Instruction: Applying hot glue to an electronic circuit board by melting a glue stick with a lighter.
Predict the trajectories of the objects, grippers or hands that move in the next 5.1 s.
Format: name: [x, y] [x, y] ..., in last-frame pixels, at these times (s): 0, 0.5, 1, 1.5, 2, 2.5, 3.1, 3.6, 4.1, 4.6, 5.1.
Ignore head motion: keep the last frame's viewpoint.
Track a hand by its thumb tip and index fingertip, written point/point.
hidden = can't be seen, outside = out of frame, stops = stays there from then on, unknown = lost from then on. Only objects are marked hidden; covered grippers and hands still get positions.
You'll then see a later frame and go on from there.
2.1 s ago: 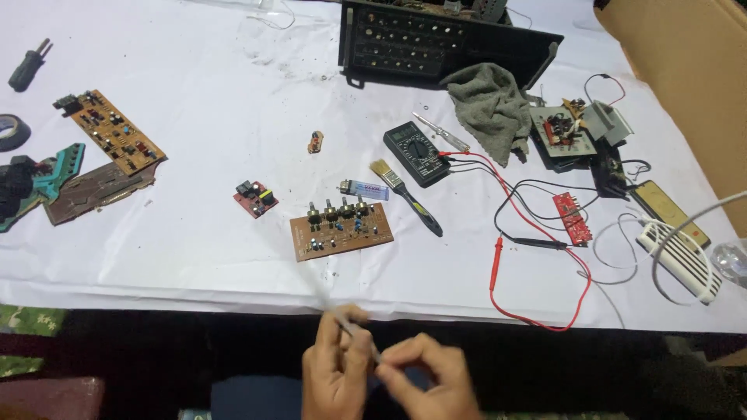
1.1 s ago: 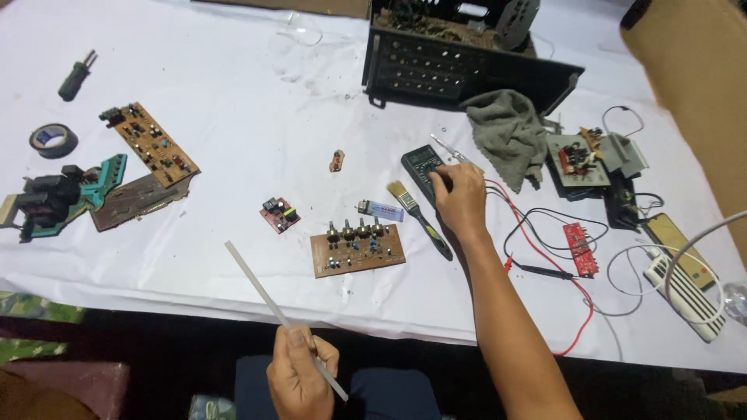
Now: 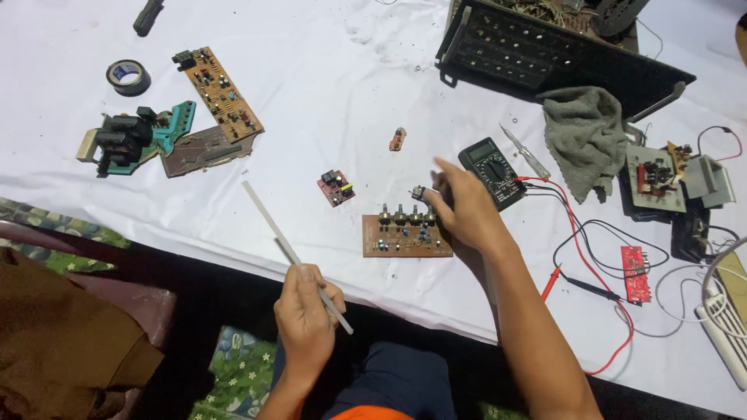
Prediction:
translucent hot glue stick: [295, 259] [310, 245] [311, 243] [332, 276] [315, 279] [334, 266] [351, 243] stops
plastic lighter: [428, 196] [433, 201] [453, 201] [456, 256] [453, 265] [461, 259] [458, 237] [457, 243] [451, 245] [445, 248] [443, 247]
left hand: [303, 272]/[323, 290] [318, 263]/[335, 282] [326, 256]/[339, 276] [357, 260]/[351, 277] [352, 252]/[358, 286] [373, 234]/[372, 268] [385, 214]/[384, 246] stops
right hand: [430, 191]/[434, 163] [430, 200]/[425, 188] [448, 204]/[448, 190] [446, 254]/[452, 231] [435, 263]/[433, 237] [441, 257]/[438, 231] [445, 234]/[434, 216] [444, 240]/[440, 233] stops

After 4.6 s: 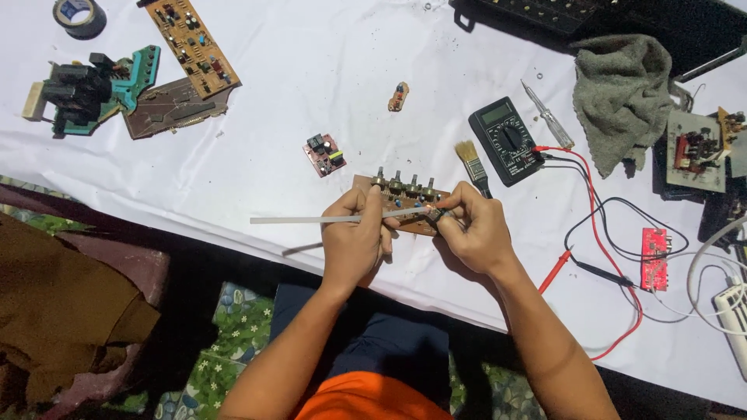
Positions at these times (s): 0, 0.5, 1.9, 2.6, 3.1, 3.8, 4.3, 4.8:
translucent hot glue stick: [340, 218] [340, 218] [341, 218] [342, 220] [343, 223] [356, 243] [364, 239] [377, 247]
plastic lighter: [447, 222] [445, 221] [446, 222] [445, 222] [445, 222] [462, 211] [456, 217] [457, 215]
left hand: [379, 189]/[377, 223] [378, 191]/[377, 223] [381, 192]/[378, 224] [383, 192]/[376, 223] [386, 193]/[377, 225] [381, 200]/[376, 237] [391, 197]/[386, 234] [397, 204]/[395, 237]
right hand: [447, 219]/[442, 210] [447, 219]/[441, 211] [447, 218]/[442, 211] [447, 217]/[441, 210] [445, 217]/[440, 209] [468, 214]/[460, 178] [440, 226]/[438, 185] [438, 227]/[438, 185]

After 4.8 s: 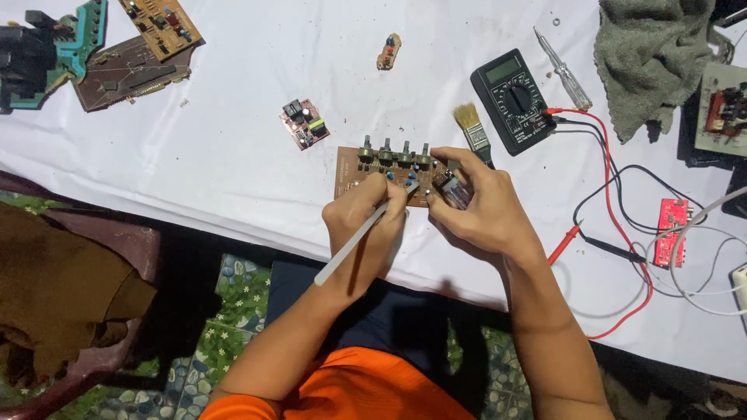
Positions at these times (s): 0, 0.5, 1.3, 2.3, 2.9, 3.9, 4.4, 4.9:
translucent hot glue stick: [365, 229] [382, 229] [437, 209] [449, 195] [443, 188] [391, 181] [393, 181] [386, 179]
left hand: [387, 180]/[384, 218] [396, 174]/[394, 213] [434, 170]/[427, 195] [437, 174]/[433, 186] [435, 169]/[431, 185] [405, 158]/[397, 186] [402, 156]/[398, 183] [394, 154]/[395, 183]

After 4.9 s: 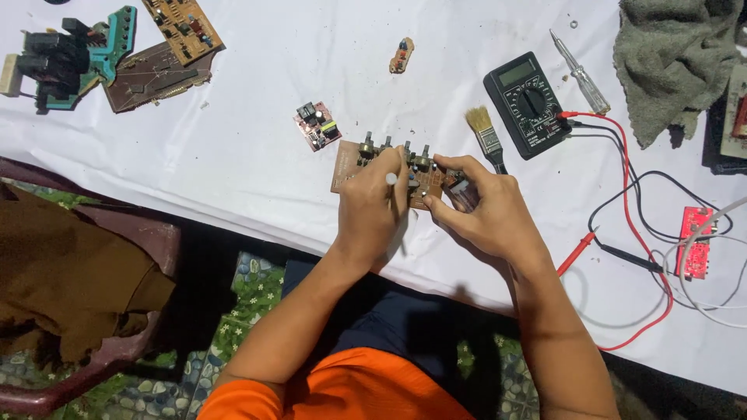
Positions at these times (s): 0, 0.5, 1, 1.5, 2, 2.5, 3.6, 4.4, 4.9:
translucent hot glue stick: [393, 181] [266, 190] [273, 195] [276, 190] [302, 165] [330, 174] [318, 179] [314, 188] [326, 204]
plastic lighter: [461, 191] [460, 190] [460, 195] [442, 210] [463, 205] [460, 213] [466, 215] [465, 209] [476, 205]
left hand: [402, 156]/[403, 185] [343, 134]/[354, 184] [334, 155]/[345, 198] [339, 154]/[350, 199] [347, 143]/[353, 178] [373, 157]/[377, 190] [363, 159]/[377, 195] [366, 164]/[382, 200] [372, 169]/[393, 200]
right hand: [429, 203]/[436, 165] [431, 204]/[439, 164] [430, 197]/[430, 167] [430, 207]/[422, 184] [428, 203]/[425, 185] [418, 208]/[418, 196] [425, 206]/[428, 201] [430, 193]/[432, 194] [441, 188]/[444, 195]

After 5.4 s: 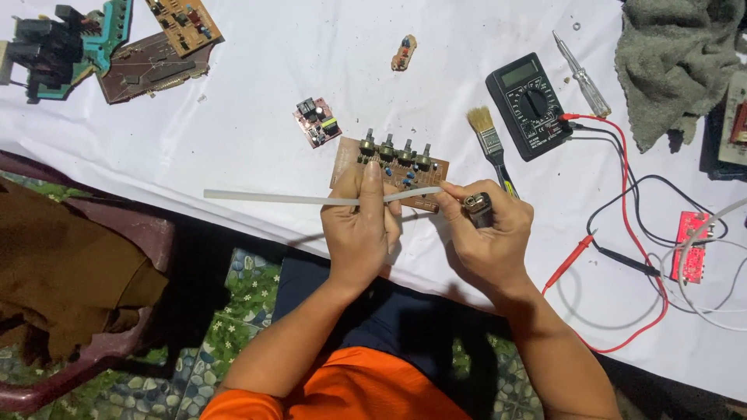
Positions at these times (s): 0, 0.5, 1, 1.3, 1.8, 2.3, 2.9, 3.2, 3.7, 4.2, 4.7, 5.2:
translucent hot glue stick: [323, 201] [321, 197] [310, 189] [309, 187] [311, 187] [138, 210] [199, 206] [206, 204] [217, 206] [243, 203] [284, 190] [296, 187]
plastic lighter: [479, 210] [480, 214] [478, 220] [471, 225] [465, 235] [489, 197] [479, 197] [476, 199] [480, 198] [471, 200] [463, 190] [446, 209]
left hand: [370, 167]/[391, 198] [367, 162]/[390, 195] [360, 162]/[376, 199] [359, 160]/[374, 202] [356, 160]/[375, 199] [171, 165]/[209, 191] [237, 169]/[262, 200] [247, 167]/[273, 197] [260, 169]/[284, 201] [286, 170]/[307, 204] [328, 163]/[346, 194] [333, 157]/[353, 188]
right hand: [439, 190]/[447, 199] [438, 195]/[449, 206] [430, 207]/[443, 217] [426, 212]/[441, 217] [427, 210]/[439, 221] [460, 180]/[462, 179] [451, 186]/[449, 184] [452, 186]/[445, 184] [445, 184]/[448, 184] [436, 185]/[442, 184] [451, 204]/[449, 163] [434, 217]/[426, 181]

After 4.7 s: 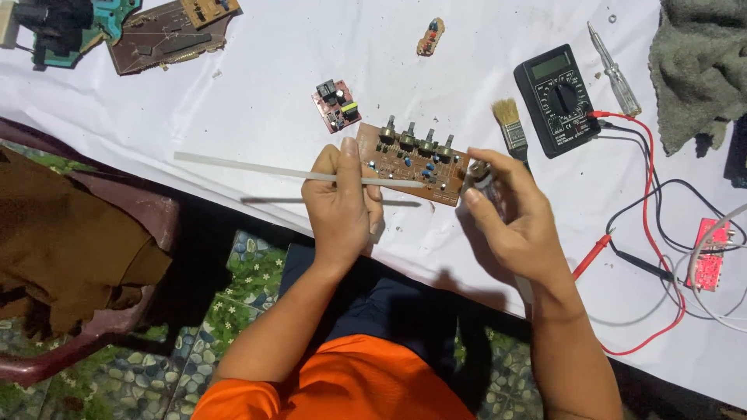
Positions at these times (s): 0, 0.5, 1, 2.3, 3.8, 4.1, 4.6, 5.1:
translucent hot glue stick: [300, 174] [313, 171] [294, 178] [309, 172] [324, 179] [326, 180] [316, 174] [316, 175]
plastic lighter: [484, 183] [465, 202] [466, 207] [449, 210] [445, 205] stops
left hand: [348, 147]/[364, 181] [352, 142]/[371, 175] [345, 146]/[359, 185] [362, 147]/[377, 183] [371, 147]/[387, 187] stops
right hand: [470, 197]/[471, 154] [453, 209]/[447, 171] [454, 208]/[458, 187] [438, 209]/[443, 192] [430, 207]/[438, 189] stops

